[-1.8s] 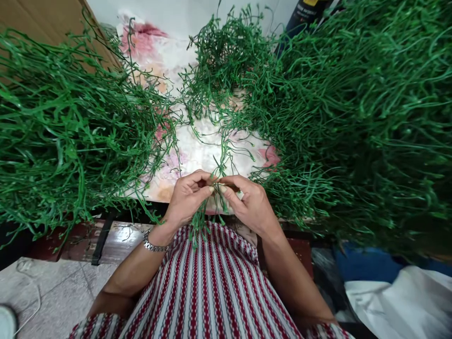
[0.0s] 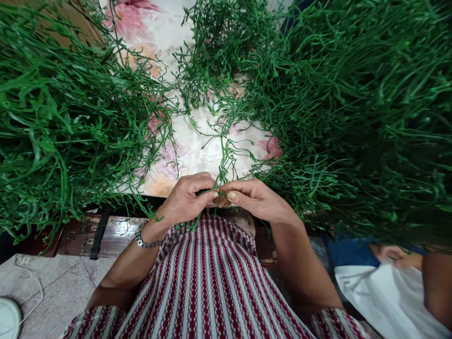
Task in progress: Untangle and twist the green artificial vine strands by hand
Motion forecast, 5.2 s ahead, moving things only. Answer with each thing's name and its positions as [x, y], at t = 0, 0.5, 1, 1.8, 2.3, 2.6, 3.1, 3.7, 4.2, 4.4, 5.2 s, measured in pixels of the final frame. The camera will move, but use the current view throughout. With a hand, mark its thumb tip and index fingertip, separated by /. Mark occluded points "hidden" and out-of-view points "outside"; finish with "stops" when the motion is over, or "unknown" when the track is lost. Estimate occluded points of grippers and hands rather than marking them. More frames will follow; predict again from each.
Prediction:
branching green vine sprig: [218, 184] [220, 181] [217, 186] [211, 178] [217, 186] [211, 184] [211, 183] [211, 188] [213, 191] [212, 192] [210, 173]
left hand: [218, 192]/[208, 202] [215, 187]/[213, 197] [219, 199]/[209, 209] [222, 180]/[224, 179] [214, 183]/[216, 177] [219, 187]/[216, 182] [215, 181]/[215, 181] [213, 179]/[204, 189] [218, 185]/[208, 192] [217, 186]/[208, 194] [219, 171]/[218, 173]
right hand: [227, 196]/[218, 201] [219, 190]/[220, 195] [216, 199]/[224, 211] [205, 193]/[206, 176] [222, 189]/[221, 191] [219, 190]/[218, 194] [215, 193]/[220, 201] [217, 198]/[227, 211] [217, 208]/[220, 217] [216, 212]/[219, 221] [212, 187]/[217, 190]

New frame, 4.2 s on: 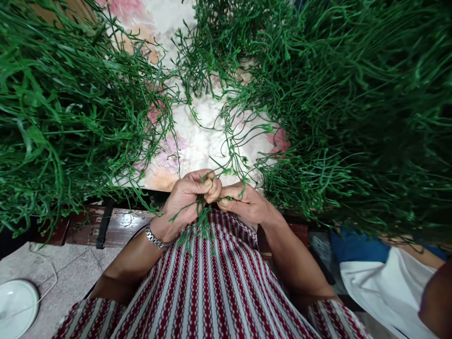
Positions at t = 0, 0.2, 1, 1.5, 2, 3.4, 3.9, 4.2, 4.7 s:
branching green vine sprig: [215, 186] [214, 187] [213, 167] [206, 168] [201, 165] [217, 142] [220, 143] [226, 155] [220, 178]
left hand: [221, 180]/[211, 187] [220, 181]/[210, 189] [222, 166]/[221, 167] [216, 173]/[214, 170] [207, 165]/[210, 166] [225, 141]/[226, 150] [230, 142]/[231, 148] [228, 158]/[229, 148] [222, 190]/[215, 193]
right hand: [220, 204]/[222, 213] [218, 208]/[221, 217] [214, 182]/[220, 185] [213, 188]/[216, 194] [220, 178]/[219, 190] [312, 159]/[346, 132] [267, 183]/[268, 167] [231, 182]/[226, 182] [223, 196]/[223, 188]

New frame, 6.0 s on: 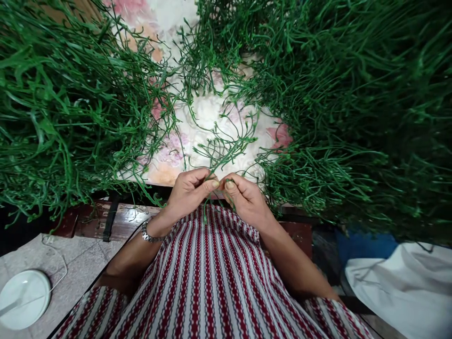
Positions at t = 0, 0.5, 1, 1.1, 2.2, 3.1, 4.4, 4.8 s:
branching green vine sprig: [218, 168] [219, 167] [219, 159] [224, 158] [196, 159] [224, 150] [226, 171] [227, 189]
small bunch of green vine pieces: hidden [221, 192] [242, 198] [262, 187] [235, 193] [301, 168] [273, 179] [247, 180]
left hand: [221, 181]/[215, 187] [221, 179]/[210, 188] [216, 169]/[206, 178] [218, 176]/[209, 187] [193, 165]/[191, 163] [201, 169]/[199, 155] [223, 170]/[228, 173] [230, 180]/[233, 190]
right hand: [225, 182]/[223, 193] [215, 194]/[213, 204] [237, 206]/[230, 216] [252, 187]/[244, 192] [219, 189]/[216, 177] [280, 160]/[278, 159] [246, 178]/[247, 165] [226, 185]/[222, 169]

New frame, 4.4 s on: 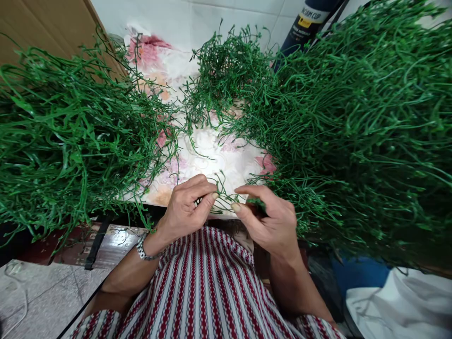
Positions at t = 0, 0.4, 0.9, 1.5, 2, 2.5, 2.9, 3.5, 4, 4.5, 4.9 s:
branching green vine sprig: [219, 196] [219, 212] [213, 243] [215, 237] [232, 195] [225, 194] [224, 208] [221, 209] [210, 232] [210, 211] [210, 203]
small bunch of green vine pieces: [256, 204] [236, 204] [229, 238] [354, 250] hidden hidden hidden hidden hidden hidden hidden
small bunch of green vine pieces: hidden hidden hidden hidden hidden hidden hidden hidden hidden [236, 194] [224, 200]
left hand: [216, 195]/[221, 198] [222, 204]/[224, 212] [213, 232]/[207, 247] [198, 222]/[214, 220] [229, 193]/[237, 187] [225, 185]/[224, 183] [222, 194]/[226, 198] [219, 202]/[224, 205] [224, 217]/[214, 231] [218, 198]/[221, 201] [214, 192]/[214, 189]
right hand: [235, 203]/[236, 192] [219, 208]/[216, 194] [221, 247]/[231, 245] [324, 235]/[322, 244] [299, 193]/[315, 170] [307, 207]/[312, 186] [228, 198]/[224, 195] [234, 202]/[230, 206] [223, 220]/[228, 227] [232, 198]/[222, 196] [208, 206]/[210, 192]

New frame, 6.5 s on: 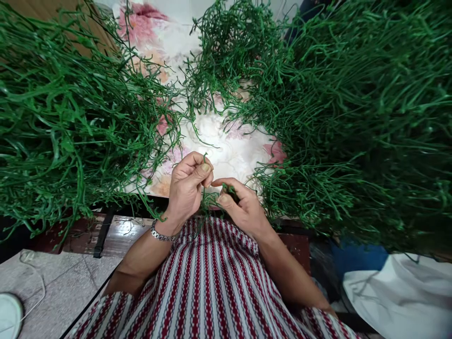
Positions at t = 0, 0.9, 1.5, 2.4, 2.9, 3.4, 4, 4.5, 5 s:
branching green vine sprig: [207, 193] [215, 191] [210, 233] [204, 241] [192, 233] [210, 184] [211, 191] [206, 201] [207, 215]
small bunch of green vine pieces: [230, 192] [228, 194] [230, 221] [231, 229] [237, 237] [221, 192] [223, 198] [219, 202] [221, 214]
left hand: [212, 162]/[208, 167] [211, 193]/[212, 199] [216, 229]/[210, 239] [202, 239]/[202, 247] [193, 215]/[192, 228] [212, 191]/[216, 192] [213, 194]/[213, 186] [210, 202]/[207, 207] [209, 216]/[198, 224]
right hand: [219, 195]/[213, 186] [220, 195]/[219, 197] [223, 228]/[229, 229] [222, 237]/[220, 237] [234, 246]/[233, 251] [207, 200]/[208, 186] [208, 202]/[211, 195] [210, 204]/[210, 200] [208, 223]/[213, 227]

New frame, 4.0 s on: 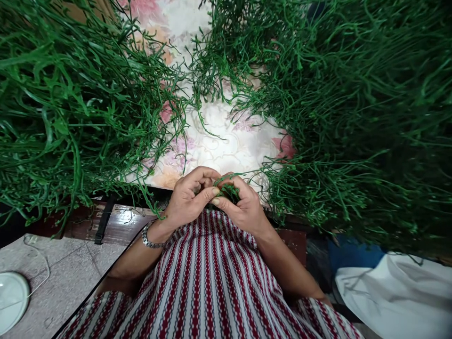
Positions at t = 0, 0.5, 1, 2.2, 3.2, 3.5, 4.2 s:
branching green vine sprig: [217, 186] [211, 195] [213, 210] [211, 206] [211, 209] [211, 181] [206, 182]
small bunch of green vine pieces: [230, 193] [225, 197] [227, 210] [228, 206] [256, 216] [239, 190] [222, 197]
left hand: [219, 188]/[220, 180] [216, 196]/[212, 201] [216, 211]/[202, 219] [215, 209]/[205, 217] [215, 211]/[209, 219] [215, 181]/[210, 191] [210, 177]/[211, 185]
right hand: [213, 197]/[217, 189] [215, 198]/[215, 195] [214, 219]/[218, 222] [213, 221]/[212, 213] [246, 225]/[238, 227] [224, 192]/[219, 191] [207, 202]/[210, 200]

